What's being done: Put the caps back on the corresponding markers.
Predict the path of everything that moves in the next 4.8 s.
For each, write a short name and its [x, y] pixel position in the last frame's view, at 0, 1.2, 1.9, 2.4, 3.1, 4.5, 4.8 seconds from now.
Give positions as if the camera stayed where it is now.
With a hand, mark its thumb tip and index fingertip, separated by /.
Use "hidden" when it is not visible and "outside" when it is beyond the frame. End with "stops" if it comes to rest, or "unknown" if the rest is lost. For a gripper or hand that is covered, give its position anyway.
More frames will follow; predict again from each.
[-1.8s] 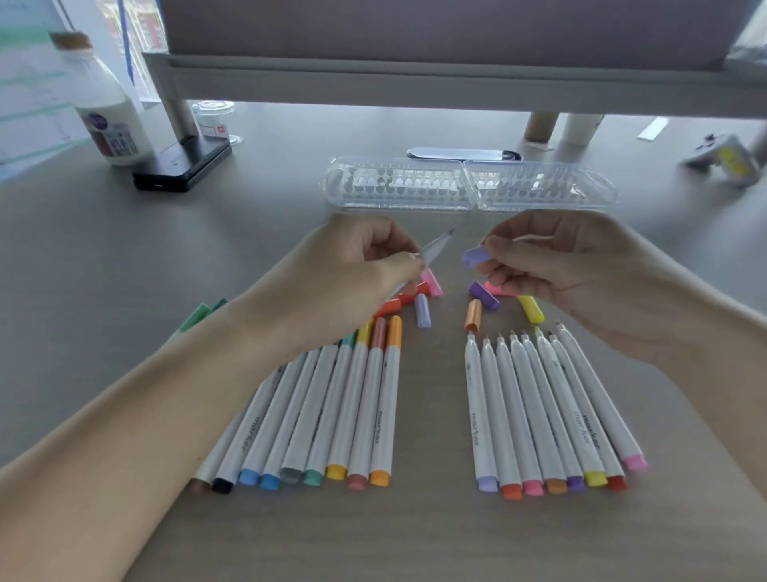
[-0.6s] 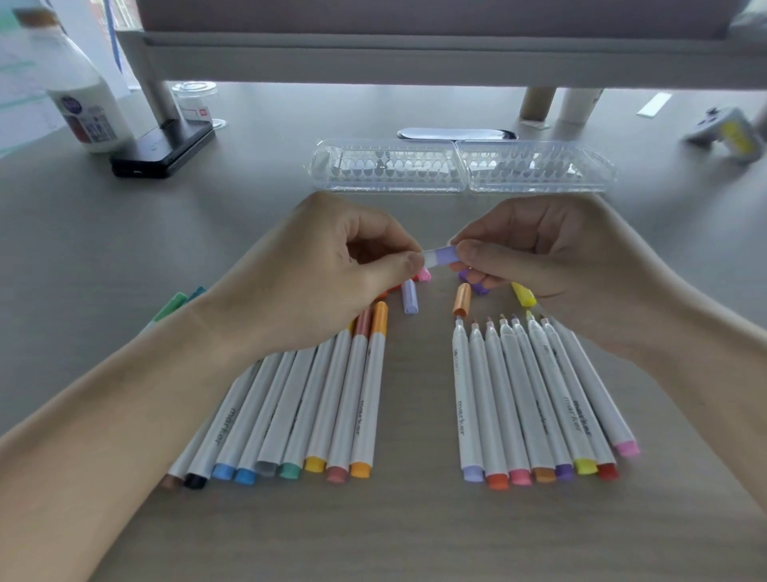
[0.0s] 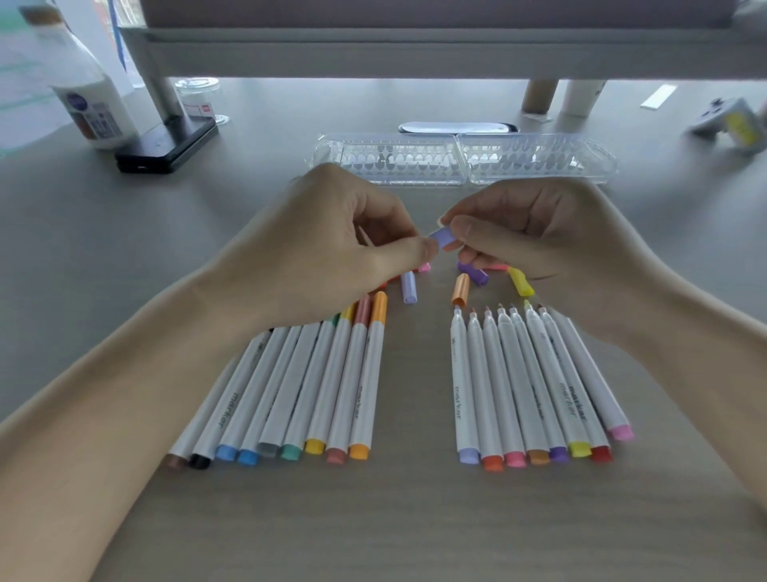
lavender cap: [442, 236] hidden hidden hidden [394, 308] stops
white marker with periwinkle end: [463, 386] [463, 386] [445, 384] [404, 288] [358, 222] [372, 255] [376, 261]
periwinkle cap: [409, 287] [409, 287] [409, 287] [409, 287] [404, 279] [449, 257] [446, 266]
left hand: [434, 244]/[423, 267] [424, 331]/[385, 330] [460, 329]/[414, 339] [424, 233]/[411, 283] [353, 198]/[366, 214] [415, 256]/[413, 253] [411, 263]/[412, 263]
right hand: [461, 229]/[448, 227] [471, 215]/[457, 231] [472, 213]/[459, 232] [472, 218]/[463, 239] [402, 277]/[434, 291] [454, 262]/[452, 259] [454, 276]/[452, 271]

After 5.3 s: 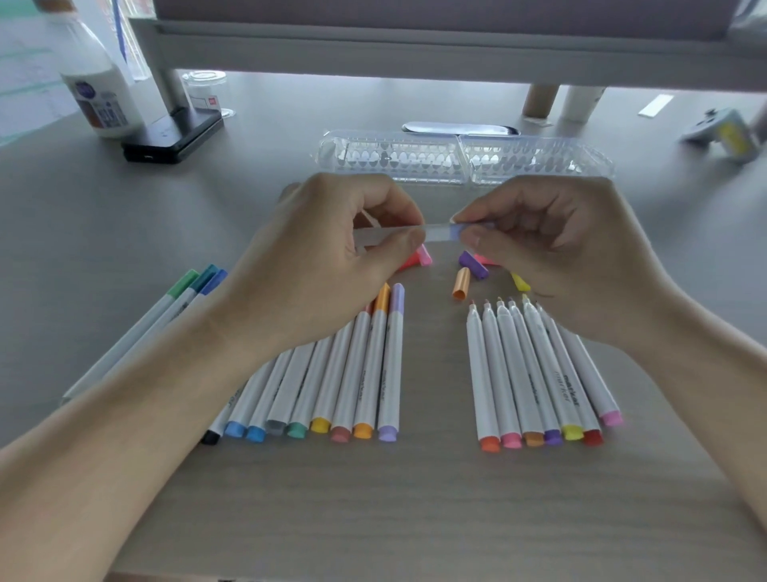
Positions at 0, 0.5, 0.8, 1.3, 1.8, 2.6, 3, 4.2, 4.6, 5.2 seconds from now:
white marker with periwinkle end: [389, 235] [432, 309] [422, 389] [411, 400] [411, 385] stops
periwinkle cap: [459, 232] [449, 297] [439, 307] hidden hidden [412, 302] stops
white marker with red-orange end: [481, 376] [481, 376] [481, 376] [481, 376] [462, 384] [362, 235] [357, 239] [360, 229] [371, 239] [380, 240]
red-orange cap: [375, 273] [375, 273] [375, 273] [375, 273] [375, 273] [375, 273] [375, 273] [463, 236] [451, 245] [450, 243]
left hand: [423, 231]/[424, 233] [435, 303]/[394, 323] [448, 322]/[396, 334] [435, 330]/[410, 330] [479, 337]/[429, 344] [385, 204]/[370, 246] [361, 208]/[367, 229] [387, 229]/[392, 227] [394, 241]/[401, 236] [417, 245]/[419, 239]
right hand: [465, 236]/[461, 229] [531, 170]/[497, 205] [526, 172]/[494, 212] [519, 176]/[487, 215] [515, 179]/[486, 219] [509, 198]/[482, 231] [433, 241]/[426, 237] [468, 256]/[460, 238] [458, 256]/[451, 244] [460, 254]/[451, 243]

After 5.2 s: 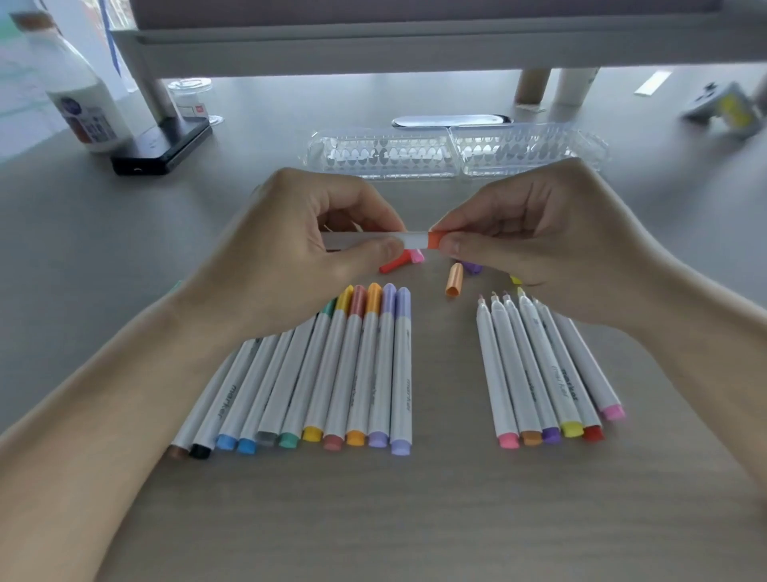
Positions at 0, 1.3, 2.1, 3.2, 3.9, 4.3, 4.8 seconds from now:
white marker with red-orange end: [366, 241] [436, 370] [423, 368] stops
red-orange cap: [437, 240] hidden hidden [423, 297] stops
white marker with coral pink end: [495, 372] [495, 372] [484, 380] [397, 228] [388, 236] [388, 231] [393, 286]
coral pink cap: hidden [481, 255] [480, 217] [475, 212] [459, 230] stops
left hand: [403, 244]/[405, 238] [451, 312]/[397, 324] [491, 327]/[450, 335] [400, 212]/[403, 221] [401, 234]/[410, 232] [410, 231]/[419, 224] [450, 241]/[426, 260]
right hand: [448, 251]/[439, 240] [486, 254]/[486, 255] [477, 215]/[486, 220] [476, 216]/[473, 212] [462, 237]/[456, 230] [467, 235]/[457, 224] [466, 232]/[450, 214]

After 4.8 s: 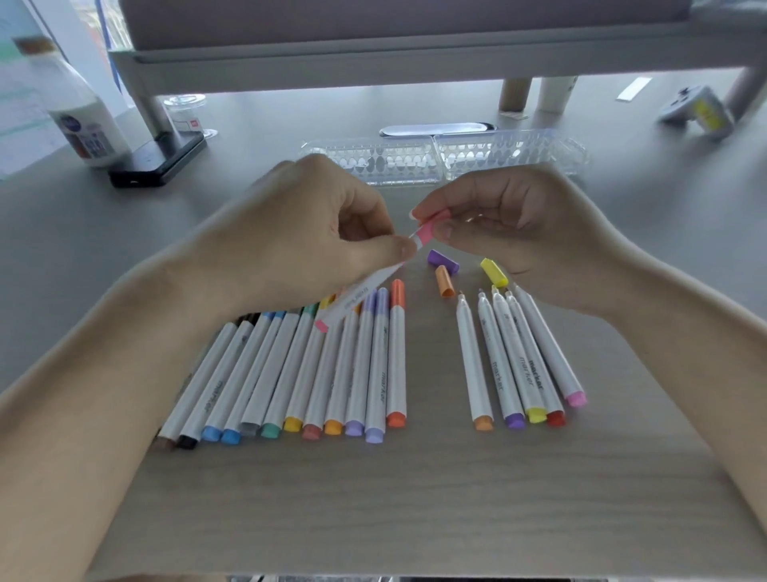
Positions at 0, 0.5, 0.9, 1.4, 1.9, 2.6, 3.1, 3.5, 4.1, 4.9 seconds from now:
white marker with coral pink end: [369, 284] [423, 311] [420, 367] [414, 358] stops
coral pink cap: [430, 227] [431, 229] hidden hidden hidden [409, 290] stops
white marker with tan-orange end: [471, 362] [471, 362] [471, 362] [474, 366] [440, 377] [394, 237] [361, 229] [367, 239] [366, 237] [391, 222]
tan-orange cap: [445, 282] [445, 282] [445, 282] [447, 281] [448, 279] [440, 221] [445, 219] [434, 232] [430, 232] [445, 201]
left hand: [418, 240]/[399, 259] [452, 253]/[404, 293] [426, 304]/[385, 318] [484, 307]/[430, 327] [462, 333]/[420, 337] [391, 207]/[396, 222] [377, 222]/[383, 220] [391, 233]/[398, 230] [398, 231]/[406, 221] [409, 215]/[411, 216]
right hand: [437, 233]/[422, 217] [457, 213]/[436, 213] [452, 228]/[438, 228] [460, 268]/[425, 270] [441, 283]/[429, 280] [444, 232]/[440, 226] [454, 230]/[449, 221] [443, 237]/[439, 229] [442, 238]/[438, 227] [458, 204]/[451, 189]

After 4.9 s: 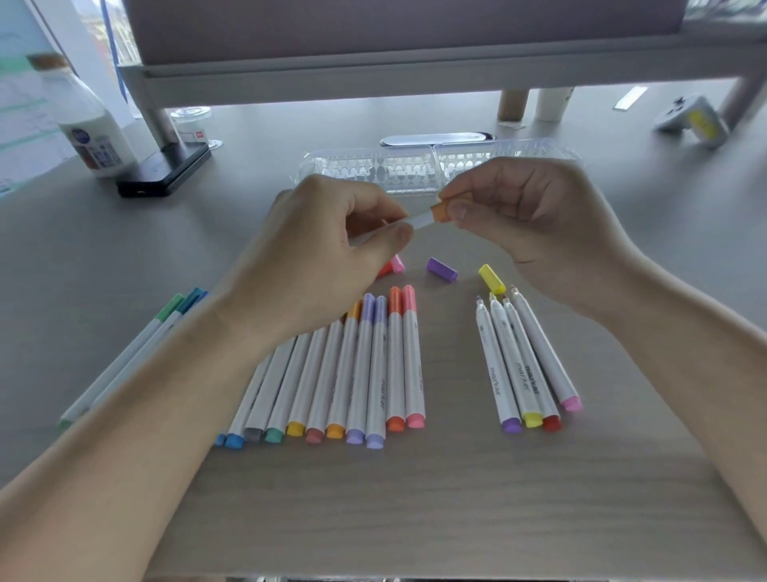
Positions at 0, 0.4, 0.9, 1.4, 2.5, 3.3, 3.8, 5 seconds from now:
white marker with tan-orange end: [389, 232] [425, 343] [433, 387] [430, 375] stops
tan-orange cap: [442, 211] [445, 279] hidden hidden [422, 305] stops
white marker with purple end: [495, 365] [495, 365] [495, 365] [485, 371] [393, 252] [368, 245] [370, 250] [419, 356]
purple cap: [442, 270] [442, 270] [446, 272] hidden [447, 237] [442, 243] [436, 248] [462, 292]
left hand: [407, 225]/[410, 226] [455, 290]/[406, 315] [446, 326]/[414, 329] [502, 325]/[444, 333] [396, 221]/[405, 254] [389, 248]/[395, 241] [399, 251]/[405, 245] [466, 306]/[430, 317]
right hand: [455, 214]/[448, 199] [486, 190]/[459, 204] [448, 252]/[423, 267] [458, 260]/[442, 263] [450, 244]/[453, 238] [445, 251]/[437, 242] [440, 255]/[430, 245] [475, 245]/[476, 250]

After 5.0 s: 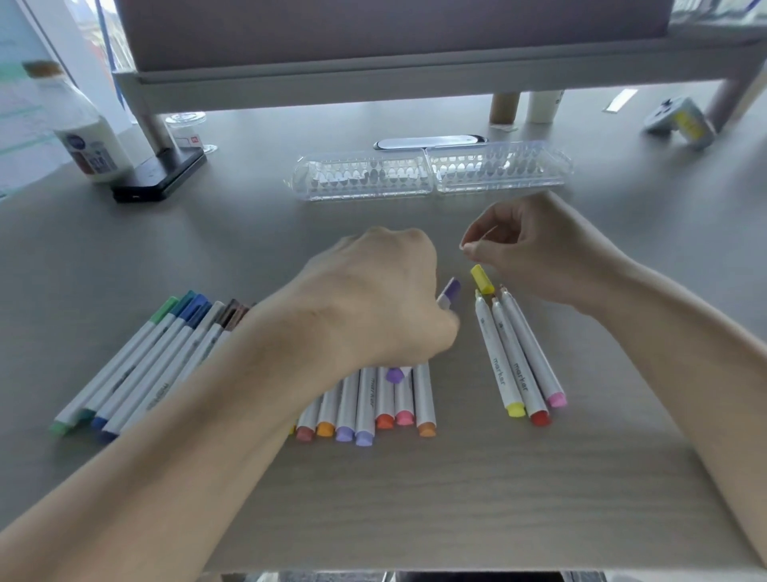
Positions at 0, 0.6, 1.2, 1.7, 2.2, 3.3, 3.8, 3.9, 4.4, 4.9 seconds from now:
white marker with purple end: [409, 355] [445, 388] [435, 373] stops
purple cap: [449, 292] hidden hidden hidden [423, 300] [423, 300] [423, 300] [423, 300] hidden hidden
white marker with yellow end: [496, 353] [496, 353] [484, 369] [453, 310] [392, 266] [376, 254] [418, 244] [403, 299] [472, 383] [454, 378]
yellow cap: [482, 280] [483, 285] [482, 283] [484, 284] [455, 243] [430, 238] [433, 230] [439, 232] hidden hidden
left hand: [454, 305]/[419, 317] [452, 327]/[432, 330] [489, 321]/[456, 325] [474, 269]/[422, 308] [407, 255]/[396, 270] [394, 256]/[400, 261] [418, 255]/[407, 271] [437, 261]/[412, 287] [486, 313]/[452, 322] [472, 316]/[436, 321]
right hand: [465, 246]/[466, 250] [464, 267]/[473, 270] [470, 263]/[475, 268] [475, 264]/[478, 269] [468, 221]/[454, 234] [445, 224]/[445, 237] [446, 210]/[441, 222] [449, 209]/[438, 227] [469, 193]/[456, 224] [466, 193]/[454, 225]

